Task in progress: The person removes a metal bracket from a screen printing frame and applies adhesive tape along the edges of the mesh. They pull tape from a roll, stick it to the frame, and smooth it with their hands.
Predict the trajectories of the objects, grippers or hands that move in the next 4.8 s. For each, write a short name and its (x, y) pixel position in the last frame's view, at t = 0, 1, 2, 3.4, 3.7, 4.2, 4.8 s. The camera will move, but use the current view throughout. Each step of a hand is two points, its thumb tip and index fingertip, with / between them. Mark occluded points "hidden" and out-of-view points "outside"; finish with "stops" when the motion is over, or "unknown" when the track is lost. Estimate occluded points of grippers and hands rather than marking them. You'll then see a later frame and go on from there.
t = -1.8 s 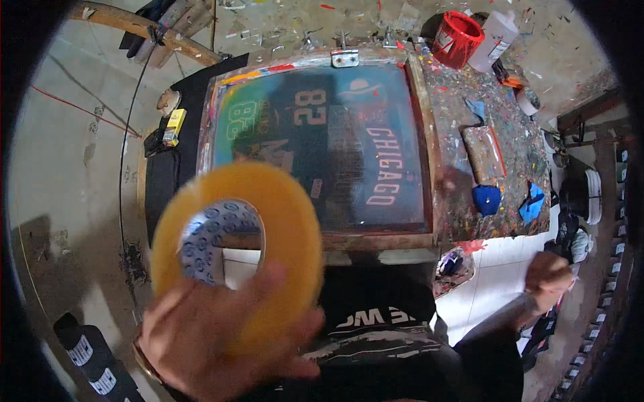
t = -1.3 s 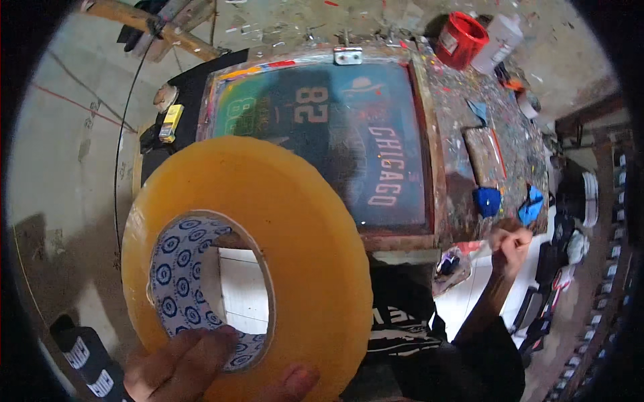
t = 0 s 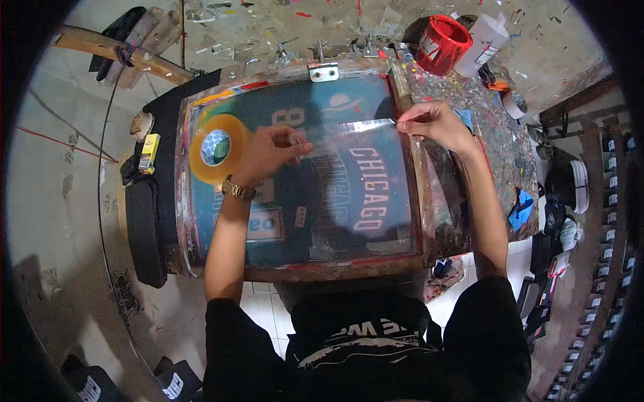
roll of yellowish clear tape: (220, 149) (220, 149) (220, 149) (220, 148) (223, 153) (253, 268) (197, 312)
strip of clear tape: hidden hidden hidden hidden hidden (389, 259) (444, 358)
left hand: (310, 151)/(304, 150) (306, 144)/(299, 134) (308, 144)/(297, 133) (257, 168)/(238, 147) (248, 175)/(230, 149) (280, 294)/(265, 253) outside
right hand: (400, 128)/(399, 124) (402, 138)/(396, 123) (400, 134)/(395, 116) (271, 132)/(264, 99) (257, 149)/(258, 139) (481, 222)/(481, 224) (515, 271)/(521, 266)

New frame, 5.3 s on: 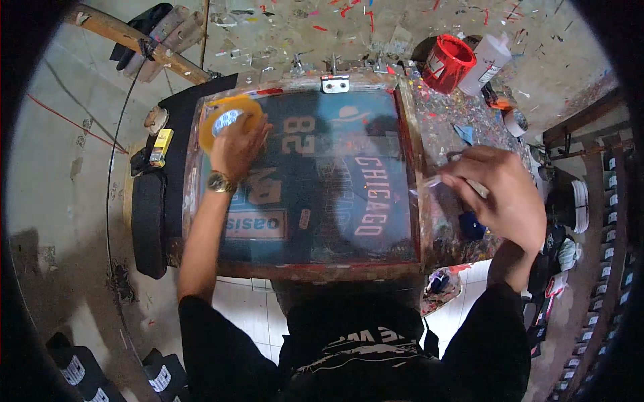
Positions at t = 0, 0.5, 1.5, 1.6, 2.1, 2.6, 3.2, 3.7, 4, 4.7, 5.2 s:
roll of yellowish clear tape: (230, 123) (235, 136) (235, 136) (235, 136) (235, 136) (235, 136) (235, 136) (236, 136) (249, 185) (199, 278) (196, 232)
strip of clear tape: (423, 193) (366, 127) (354, 129) (353, 129) (354, 131) (351, 131) (342, 127) (345, 128) (348, 129) (356, 131) (356, 131)
strip of clear tape: hidden hidden hidden hidden hidden hidden hidden hidden (296, 169) (453, 364) (451, 252)
left hand: (260, 140)/(266, 121) (355, 168)/(349, 137) (314, 135)/(307, 136) (315, 136)/(307, 136) (318, 138)/(307, 138) (313, 136)/(300, 124) (318, 127)/(311, 113) (254, 165)/(239, 143) (243, 213)/(232, 187) outside/(277, 396) (240, 318)/(243, 306)
right hand: (454, 187)/(452, 178) (396, 112)/(392, 105) (404, 135)/(396, 125) (404, 135)/(396, 123) (401, 139)/(394, 117) (405, 128)/(396, 113) (362, 120)/(361, 107) (273, 134)/(270, 120) (318, 161)/(317, 162) (543, 317)/(555, 308) (484, 224)/(484, 225)

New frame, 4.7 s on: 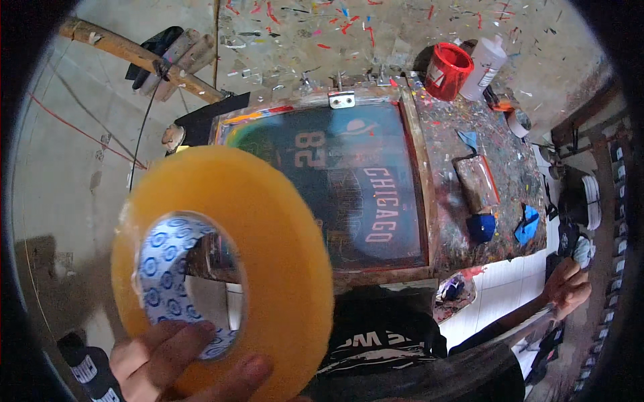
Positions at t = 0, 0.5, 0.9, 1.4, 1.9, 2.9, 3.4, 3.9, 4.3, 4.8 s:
roll of yellowish clear tape: (219, 273) (217, 235) (236, 145) (240, 152) stops
strip of clear tape: (458, 360) (459, 255) (432, 192) (366, 135) (362, 132) (358, 130) (359, 131) (359, 134) stops
left hand: (277, 390)/(282, 375) (255, 311)/(257, 296) (264, 143)/(260, 130) (365, 179)/(368, 162) (320, 134)/(318, 135) (319, 141)/(311, 133) (320, 141)/(310, 133) (316, 140)/(309, 125) (322, 148)/(322, 140) (326, 137)/(324, 131)
right hand: (553, 314)/(564, 304) (489, 225)/(489, 226) (451, 171)/(452, 161) (389, 113)/(385, 107) (404, 128)/(402, 125) (406, 137)/(399, 120) (404, 137)/(399, 117) (407, 133)/(401, 118) (403, 135)/(399, 122) (405, 128)/(406, 128)

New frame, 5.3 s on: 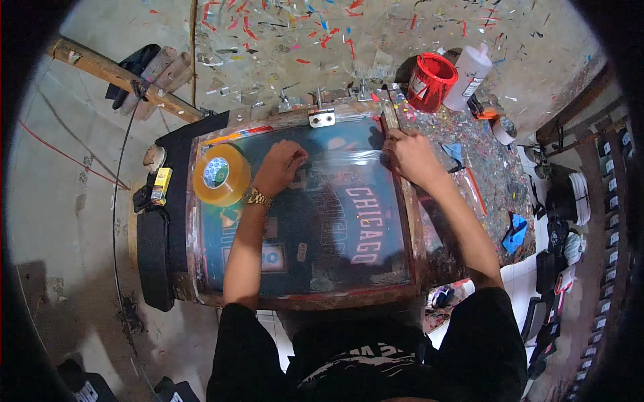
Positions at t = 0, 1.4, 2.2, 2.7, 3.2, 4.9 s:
left hand: (303, 158)/(302, 155) (304, 167)/(301, 158) (291, 164)/(290, 161) (291, 161)/(289, 162) (289, 162)/(285, 155) (297, 171)/(292, 161)
right hand: (398, 158)/(393, 148) (395, 163)/(396, 158) (393, 151)/(390, 152) (393, 150)/(390, 150) (395, 147)/(392, 145) (386, 163)/(387, 152)

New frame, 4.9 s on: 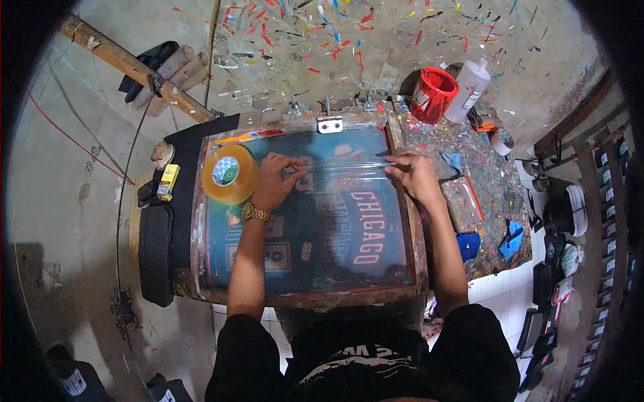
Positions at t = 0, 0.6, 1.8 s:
left hand: (304, 174)/(299, 164) (302, 171)/(300, 166) (331, 174)/(324, 167)

